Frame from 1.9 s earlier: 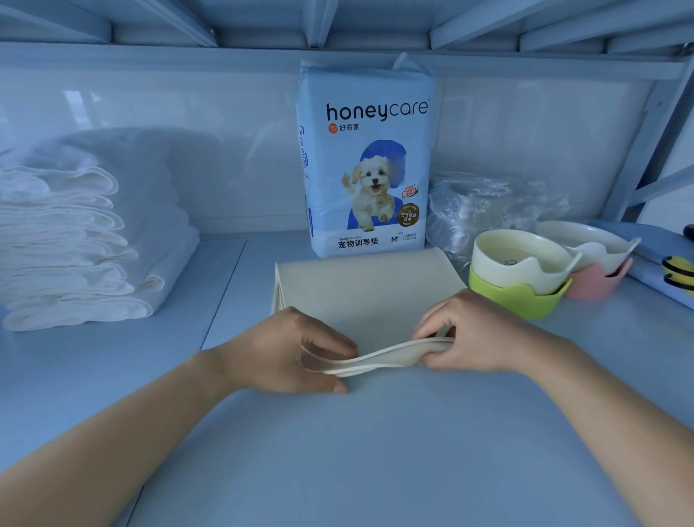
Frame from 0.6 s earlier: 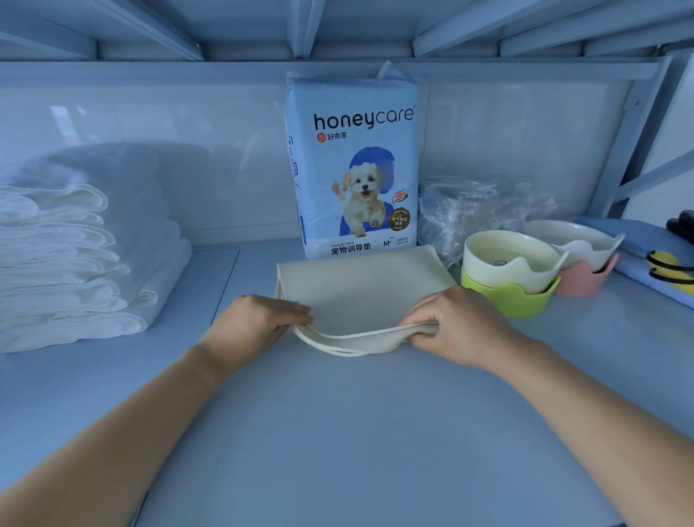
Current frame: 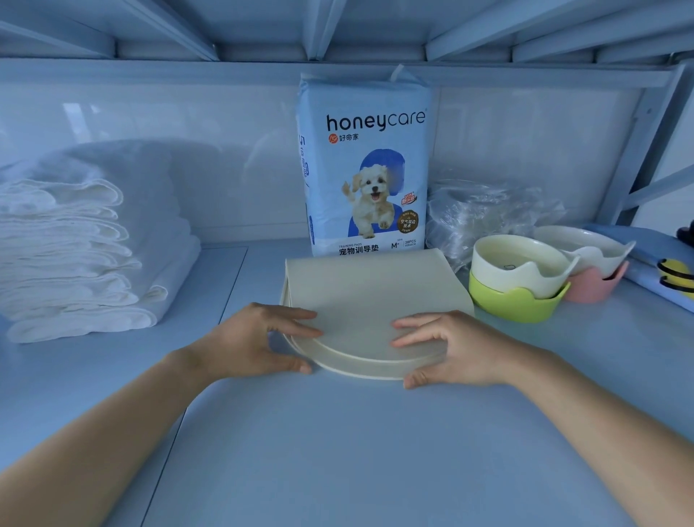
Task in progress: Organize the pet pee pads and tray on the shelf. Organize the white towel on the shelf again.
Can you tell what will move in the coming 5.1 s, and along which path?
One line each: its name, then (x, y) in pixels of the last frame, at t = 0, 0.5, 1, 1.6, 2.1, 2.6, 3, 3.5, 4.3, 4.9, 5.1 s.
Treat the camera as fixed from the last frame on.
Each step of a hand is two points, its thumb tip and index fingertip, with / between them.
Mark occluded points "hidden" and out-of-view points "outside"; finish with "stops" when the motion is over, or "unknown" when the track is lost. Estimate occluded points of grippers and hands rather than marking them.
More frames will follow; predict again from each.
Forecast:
folded cream pet mat: (374, 308) (375, 304) (375, 298) (374, 298) (380, 294) (384, 293) (388, 296) (388, 296) hidden hidden hidden
left hand: (310, 369)/(322, 336) (310, 343)/(314, 336) (307, 348)/(321, 337) (315, 341)/(328, 335) (355, 357)/(374, 339) (377, 351)/(382, 337) (318, 339)/(322, 334) (104, 387)/(125, 371) outside unknown
right hand: (402, 390)/(384, 345) (385, 370)/(372, 335) (389, 350)/(382, 342) (396, 359)/(387, 337) (393, 352)/(392, 335) (395, 351)/(391, 342) (353, 340)/(342, 321) (148, 390)/(141, 375) outside outside unknown

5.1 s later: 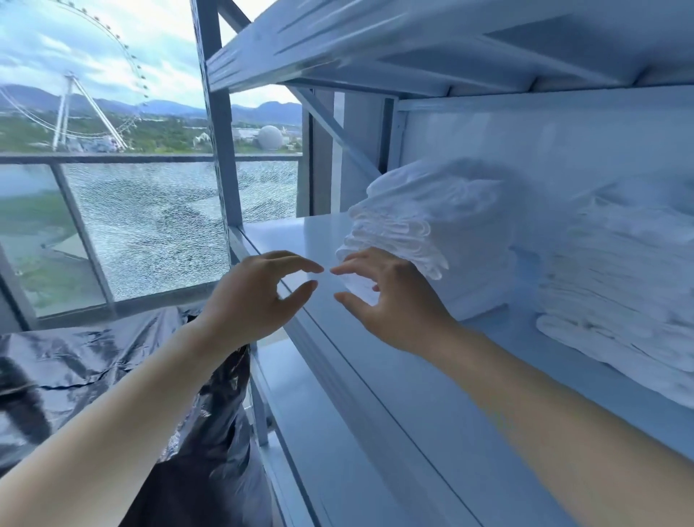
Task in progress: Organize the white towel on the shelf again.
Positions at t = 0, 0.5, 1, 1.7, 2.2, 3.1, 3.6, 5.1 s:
short stack of white towels: hidden hidden (365, 188) (365, 188) (365, 188) (381, 191) (383, 194) (309, 191)
left hand: (315, 281)/(324, 269) (281, 221)/(290, 216) (287, 185)/(296, 181) (356, 185)/(364, 178) (375, 201)/(386, 184) (381, 218)/(391, 177) (373, 214)/(391, 181) (291, 229)/(309, 184)
right hand: (336, 293)/(330, 267) (294, 231)/(293, 211) (289, 181)/(290, 172) (360, 169)/(367, 158) (382, 167)/(391, 155) (391, 199)/(401, 176) (393, 205)/(405, 181) (318, 211)/(311, 186)

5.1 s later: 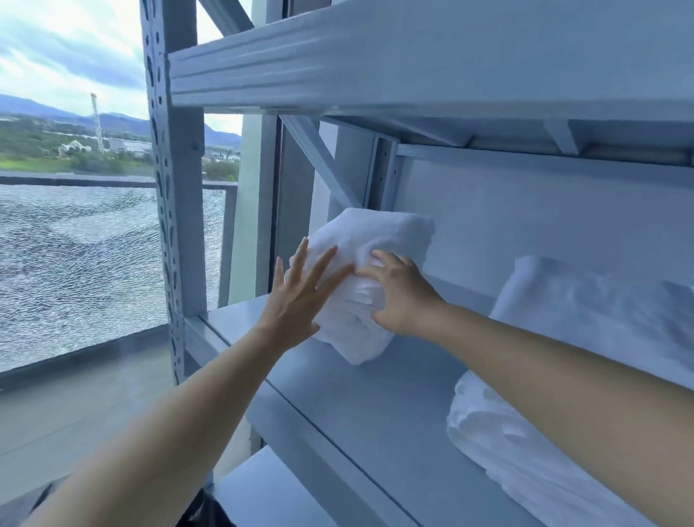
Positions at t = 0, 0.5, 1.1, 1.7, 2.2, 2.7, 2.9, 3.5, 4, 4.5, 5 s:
wide stack of white towels: (580, 364) (580, 364) (580, 364) (580, 364) (580, 364) (580, 364) (580, 364) (580, 364) (580, 364) (580, 364) (599, 399)
short stack of white towels: (358, 277) (363, 278) (358, 281) (328, 293) (321, 291) (317, 284) (315, 283) (298, 274) stops
left hand: (309, 326)/(345, 261) (308, 321)/(349, 262) (288, 307)/(337, 268) (272, 357)/(301, 268) (268, 328)/(286, 264) (254, 309)/(277, 255) (253, 306)/(273, 255) (276, 311)/(292, 265) (441, 350)/(472, 311) (552, 469)/(605, 362) (546, 493)/(602, 369)
right hand: (372, 308)/(352, 266) (381, 305)/(360, 266) (383, 302)/(353, 271) (336, 344)/(337, 273) (319, 343)/(323, 270) (304, 332)/(311, 268) (300, 329)/(307, 267) (326, 328)/(330, 268) (553, 367)/(534, 287) outside outside

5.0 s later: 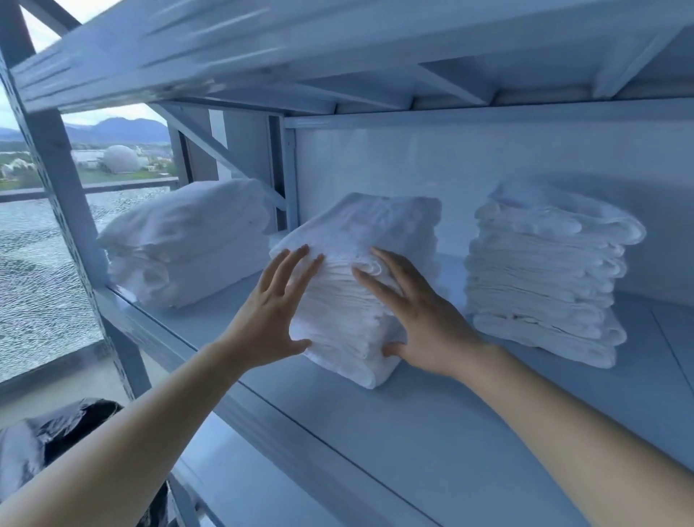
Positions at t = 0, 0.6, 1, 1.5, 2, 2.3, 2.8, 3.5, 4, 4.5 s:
wide stack of white towels: (356, 280) (353, 275) (314, 271) (276, 272) (279, 271) (278, 271) (276, 269) (267, 271) (257, 266) (257, 266)
left hand: (316, 343)/(319, 253) (304, 320)/(329, 265) (264, 311)/(285, 261) (218, 305)/(226, 235) (242, 285)/(243, 233) (234, 284)/(237, 234) (229, 282)/(237, 251) (214, 289)/(217, 241) (276, 268)/(299, 238) (457, 298)/(474, 270)
right hand: (381, 351)/(355, 266) (363, 333)/(341, 257) (322, 323)/(300, 252) (276, 315)/(252, 237) (277, 301)/(276, 235) (266, 299)/(268, 237) (270, 299)/(268, 250) (253, 304)/(251, 245) (320, 299)/(323, 250) (492, 314)/(492, 272)

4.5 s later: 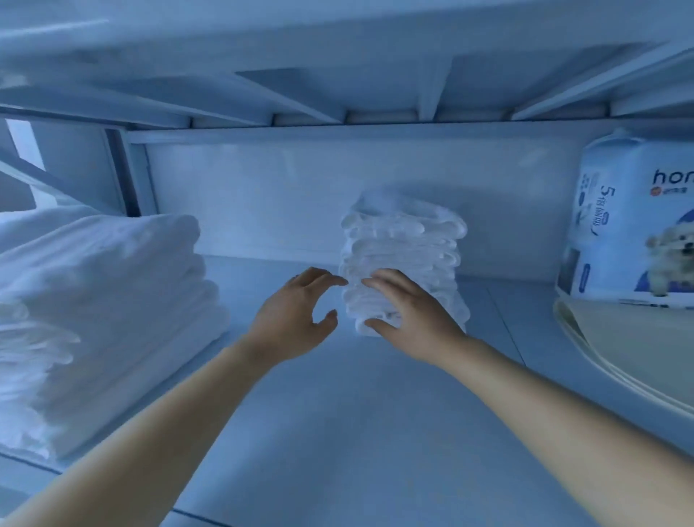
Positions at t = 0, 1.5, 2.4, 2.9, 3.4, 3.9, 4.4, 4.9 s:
tall stack of white towels: (403, 255) (396, 270) (333, 316) (328, 319) (324, 320) (234, 346) (227, 355) (229, 345)
left hand: (333, 309)/(345, 279) (384, 332)/(390, 329) (293, 415)/(307, 410) (299, 431)/(322, 408) (277, 427)/(301, 415) (169, 484)/(200, 467) (179, 508)/(208, 428) (171, 478)/(213, 396)
right hand: (366, 318)/(361, 278) (464, 340)/(437, 327) (403, 444)/(366, 426) (381, 445)/(366, 389) (373, 443)/(354, 401) (279, 502)/(251, 443) (286, 506)/(284, 398) (277, 473)/(265, 376)

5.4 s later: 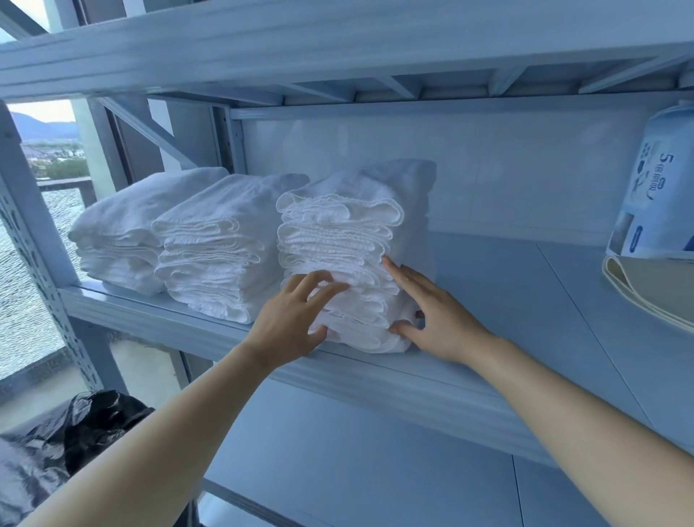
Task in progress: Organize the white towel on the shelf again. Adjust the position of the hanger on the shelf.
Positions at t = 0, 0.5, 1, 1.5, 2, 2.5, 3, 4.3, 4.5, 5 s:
tall stack of white towels: (351, 252) (356, 254) (357, 255) (344, 258) (336, 257) (334, 252) (334, 252) hidden hidden hidden
left hand: (325, 328)/(345, 284) (337, 313)/(346, 277) (322, 308)/(348, 281) (314, 317)/(337, 291) (317, 314)/(328, 276) (351, 323)/(360, 289) (554, 368)/(553, 330) unknown
right hand: (389, 324)/(385, 257) (397, 326)/(399, 258) (395, 326)/(399, 260) (386, 331)/(388, 262) (372, 325)/(375, 259) (388, 329)/(388, 277) (584, 366)/(570, 327) unknown

